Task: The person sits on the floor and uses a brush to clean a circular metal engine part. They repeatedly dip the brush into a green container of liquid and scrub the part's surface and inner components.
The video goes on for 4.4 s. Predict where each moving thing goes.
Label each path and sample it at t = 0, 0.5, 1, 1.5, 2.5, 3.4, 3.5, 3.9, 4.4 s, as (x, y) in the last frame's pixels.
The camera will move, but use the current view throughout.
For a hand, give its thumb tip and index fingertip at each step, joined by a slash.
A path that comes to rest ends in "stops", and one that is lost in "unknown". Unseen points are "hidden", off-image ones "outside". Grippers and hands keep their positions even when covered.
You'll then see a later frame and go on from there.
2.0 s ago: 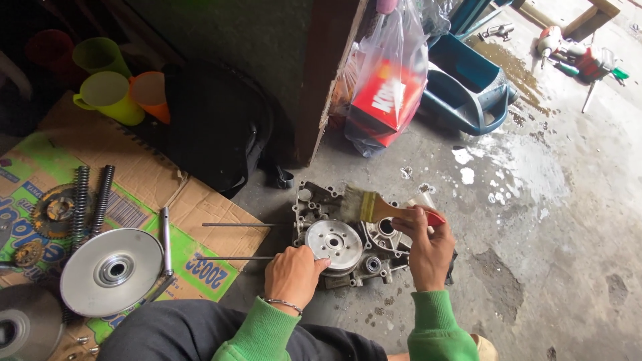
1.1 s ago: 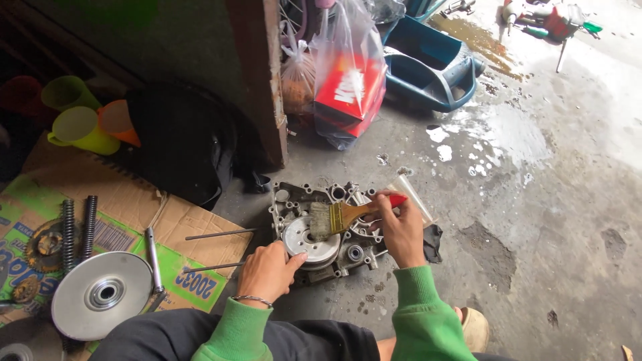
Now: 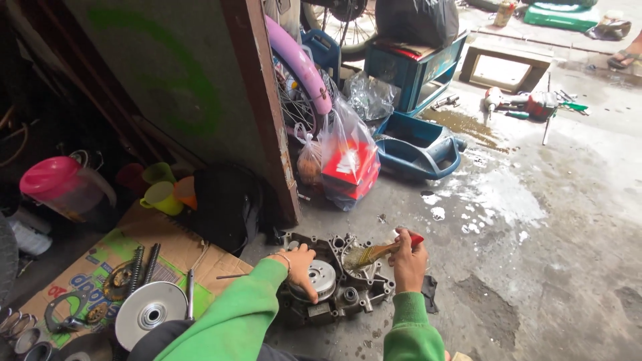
round metal flywheel: (315, 278) (302, 222) (330, 220) (344, 218) (296, 246) (296, 251) (299, 251) (302, 253) (309, 253)
paintbrush with red-tipped wooden handle: (379, 251) (376, 258) (322, 264) (326, 260) (323, 250) (332, 248) (351, 250) (343, 259) (366, 246)
left hand: (317, 302)/(313, 259) (294, 255)/(303, 195) (313, 228)/(340, 198) (343, 197)/(348, 178) (257, 236)/(291, 230) (260, 239)/(293, 232) (259, 239)/(293, 233) (261, 239)/(298, 233) (280, 241)/(304, 237)
right hand: (405, 230)/(396, 231) (394, 229)/(380, 226) (340, 242)/(342, 220) (360, 237)/(354, 228) (355, 236)/(344, 236) (357, 238)/(348, 238) (374, 234)/(365, 236) (364, 237)/(355, 243) (388, 232)/(379, 233)

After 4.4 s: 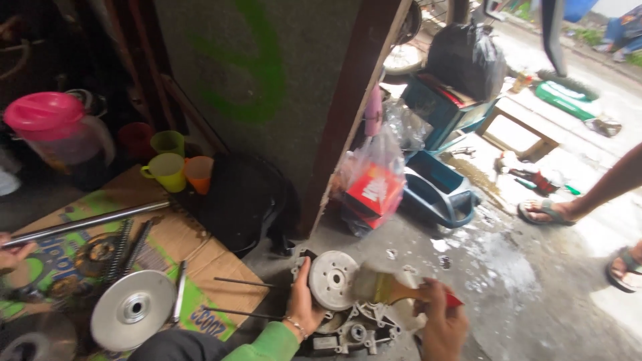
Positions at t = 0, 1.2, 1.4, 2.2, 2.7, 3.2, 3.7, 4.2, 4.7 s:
paintbrush with red-tipped wooden handle: (403, 292) (401, 286) (374, 283) (388, 273) (385, 284) (395, 273) (385, 292) (390, 280) (391, 292)
right hand: (433, 286)/(419, 282) (433, 285)/(418, 281) (408, 282)/(395, 274) (419, 286)/(405, 276) (415, 287)/(403, 282) (420, 288)/(411, 278) (417, 288)/(406, 285) stops

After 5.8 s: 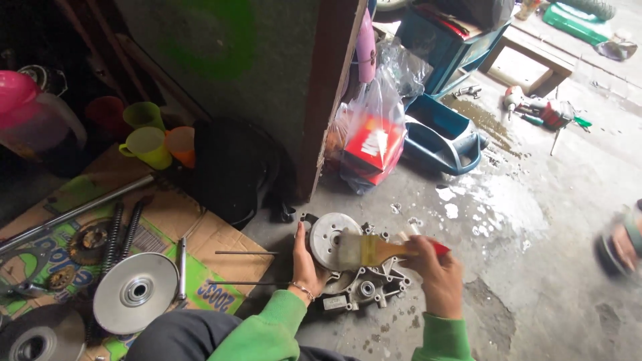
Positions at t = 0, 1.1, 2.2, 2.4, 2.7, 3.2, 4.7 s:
round metal flywheel: (335, 241) (332, 226) (337, 233) (336, 232) (332, 236) (333, 240) (319, 231)
paintbrush with red-tipped wooden handle: (388, 251) (379, 198) (424, 246) (409, 263) (398, 288) (415, 280) (404, 275)
left hand: (301, 224)/(326, 221) (293, 215)/(310, 196) (294, 219)/(323, 202) (294, 219)/(330, 214) (298, 219)/(334, 215) (297, 225)/(328, 222) (288, 222)/(312, 215)
right hand: (416, 240)/(407, 238) (422, 182)/(404, 179) (454, 240)/(442, 237) (454, 253)/(438, 247) (438, 294)/(427, 285) (452, 287)/(441, 283) (437, 281)/(429, 279)

